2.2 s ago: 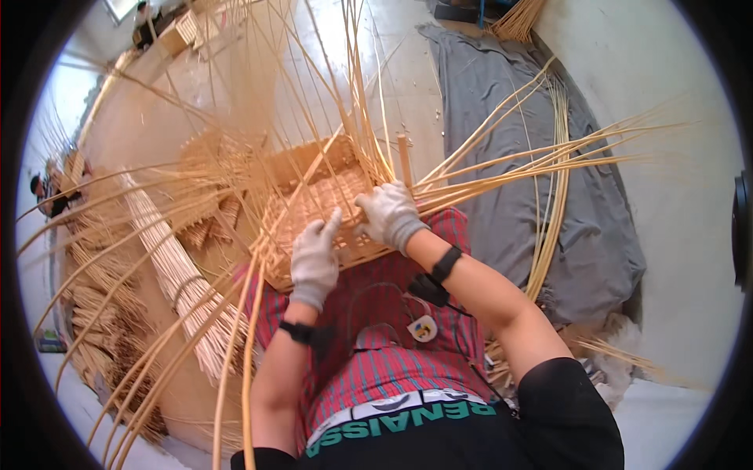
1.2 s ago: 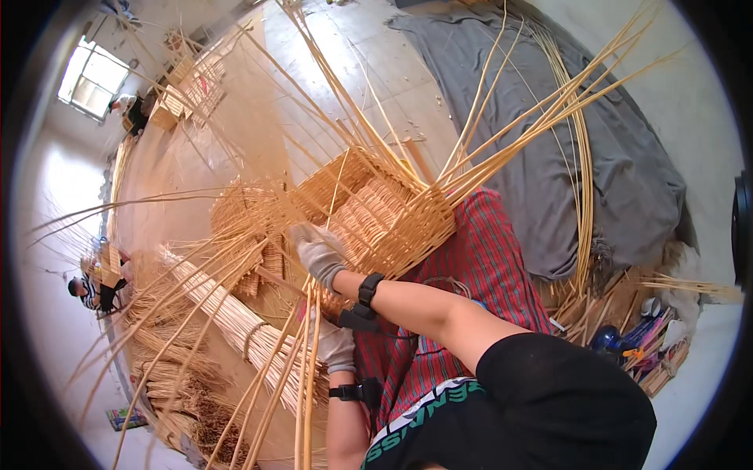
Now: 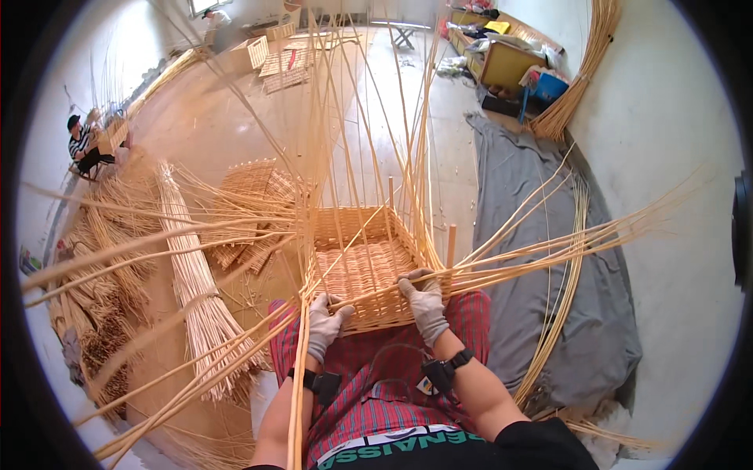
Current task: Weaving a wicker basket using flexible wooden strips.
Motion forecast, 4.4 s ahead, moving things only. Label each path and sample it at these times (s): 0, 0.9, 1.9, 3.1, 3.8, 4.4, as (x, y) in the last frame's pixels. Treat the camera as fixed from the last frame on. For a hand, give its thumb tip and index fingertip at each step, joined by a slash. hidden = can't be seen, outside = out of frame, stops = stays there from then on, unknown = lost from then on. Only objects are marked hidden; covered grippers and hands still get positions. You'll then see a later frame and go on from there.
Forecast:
rectangular wicker basket: (371, 268) (359, 268) (377, 262) (392, 269) (385, 273) (389, 275)
long thin wicker strip: (482, 263) (491, 267) (528, 258) (534, 199) (531, 206) hidden
left hand: (346, 305)/(339, 305) (347, 287)/(335, 300) (388, 284)/(379, 283) (424, 274)/(417, 277) (390, 332)/(395, 317) (283, 339)/(267, 327)
right hand: (402, 282)/(413, 274) (419, 284)/(412, 286) (468, 263)/(472, 247) (508, 219)/(506, 217) (507, 220)/(505, 217) (317, 381)/(302, 366)

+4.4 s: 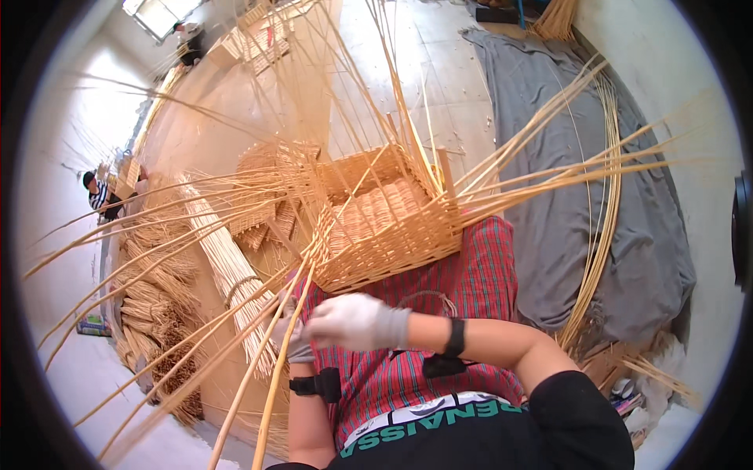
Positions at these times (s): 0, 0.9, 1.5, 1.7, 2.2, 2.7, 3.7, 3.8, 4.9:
rectangular wicker basket: (382, 220) (382, 220) (357, 216) (363, 216) (355, 221) (382, 209) (372, 221) (370, 219) (376, 210)
long thin wicker strip: (273, 388) (282, 371) (486, 153) (504, 170) (492, 197) (524, 196) (519, 182) (523, 178) (536, 185)
left hand: (302, 306)/(288, 298) (268, 281)/(275, 267) (337, 285)/(310, 276) (345, 273)/(323, 261) (342, 271)/(319, 263) (348, 259)/(329, 258) (364, 237)/(369, 247) (364, 232)/(373, 244) (374, 235)/(369, 243)
right hand: (323, 345)/(308, 332) (329, 352)/(340, 347) (400, 231)/(396, 223) (402, 231)/(401, 224) (348, 248)/(341, 236) (288, 195)/(286, 151) (351, 192)/(329, 174) (341, 182)/(315, 158) (442, 203)/(436, 202)

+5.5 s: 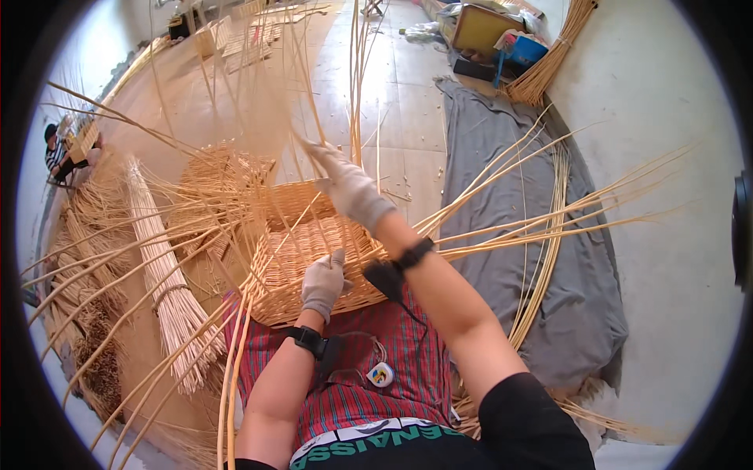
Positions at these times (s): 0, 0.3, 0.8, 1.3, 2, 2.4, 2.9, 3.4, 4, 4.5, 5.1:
long thin wicker strip: (482, 235) (480, 209) hidden hidden hidden hidden hidden hidden hidden hidden hidden
long thin wicker strip: hidden hidden hidden hidden (217, 399) (151, 309) (429, 235) (449, 231) (430, 234) (457, 233) (460, 227)
left hand: (343, 250)/(340, 264) (345, 256)/(338, 266) (326, 282)/(313, 263) (235, 337)/(220, 327) (235, 327)/(222, 307) (240, 340)/(222, 324) (285, 343)/(278, 319) (276, 281)/(278, 291) (280, 280)/(279, 290) (267, 270)/(262, 273) (318, 262)/(320, 276)
right hand: (321, 172)/(311, 149) (433, 220)/(433, 211) (409, 262)/(404, 270) (212, 382)/(191, 359) (240, 413)/(235, 403) (193, 307)/(177, 298) (353, 262)/(365, 252) (252, 228)/(242, 206) (329, 255)/(332, 242) (394, 244)/(399, 245) (365, 202)/(369, 180)

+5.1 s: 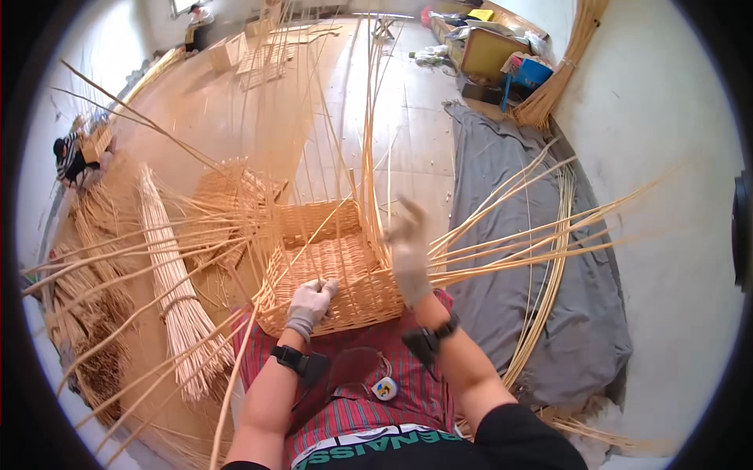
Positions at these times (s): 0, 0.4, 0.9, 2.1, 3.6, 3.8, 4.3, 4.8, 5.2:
rectangular wicker basket: (329, 268) (334, 265) (345, 268) (310, 272) (344, 274) (344, 274) (336, 267) (346, 271) (334, 266)
long thin wicker strip: (482, 253) (510, 226) (526, 261) (493, 257) hidden hidden hidden hidden hidden
long thin wicker strip: hidden hidden hidden hidden (226, 420) (257, 436) (427, 225) (463, 263) (434, 272)
left hand: (345, 277)/(345, 291) (343, 261)/(329, 256) (387, 263)/(381, 273) (391, 282)/(388, 255) (257, 353)/(255, 340) (266, 321)/(249, 289) (259, 320)/(258, 314) (293, 301)/(283, 300) (287, 300)/(273, 292)
right hand: (395, 224)/(400, 204) (431, 267)/(438, 261) (403, 184)/(405, 172) (400, 277)/(400, 252) (249, 425)/(232, 409) (274, 432)/(283, 415) (356, 269)/(350, 267) (276, 239)/(279, 226) (359, 287)/(359, 278)

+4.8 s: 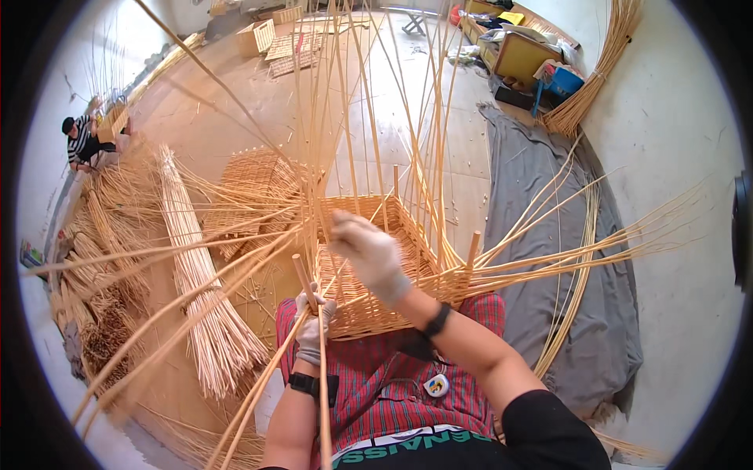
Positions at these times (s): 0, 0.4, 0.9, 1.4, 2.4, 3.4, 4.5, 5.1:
long thin wicker strip: (506, 267) (490, 276) (507, 268) (518, 262) (524, 274) hidden hidden hidden
long thin wicker strip: hidden hidden hidden hidden hidden (240, 133) (253, 163) (472, 258)
left hand: (332, 303)/(321, 302) (327, 303)/(312, 294) (367, 288)/(364, 287) (381, 273)/(370, 274) (412, 274)/(406, 274) (304, 327)/(293, 311) (311, 326)/(294, 313) (320, 325)/(304, 310)
right hand: (334, 240)/(337, 226) (413, 290)/(415, 281) (422, 282)/(423, 281) (455, 266)/(449, 269) (450, 303)/(441, 302) (297, 209)/(298, 204) (294, 252)/(294, 225) (398, 266)/(395, 265)

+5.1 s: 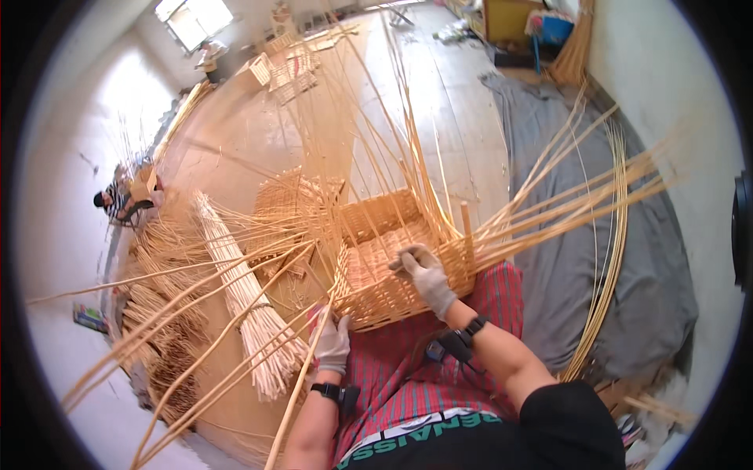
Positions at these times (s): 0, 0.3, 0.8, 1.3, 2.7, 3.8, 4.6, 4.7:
long thin wicker strip: (476, 233) (506, 232) (483, 186) (541, 215) hidden hidden hidden hidden
long thin wicker strip: hidden hidden hidden hidden hidden (437, 239) (494, 207) (491, 211)
left hand: (348, 320)/(331, 308) (360, 285)/(361, 287) (370, 269)/(361, 279) (402, 264)/(397, 262) (313, 316)/(314, 315) (346, 311)/(324, 299) (350, 303)/(337, 299) (343, 308)/(331, 305)
right hand: (404, 254)/(402, 253) (393, 263)/(396, 244) (421, 256)/(415, 254) (443, 241)/(446, 225) (380, 323)/(374, 316) (404, 260)/(401, 262) (413, 261)/(407, 259) (412, 258)/(406, 257)

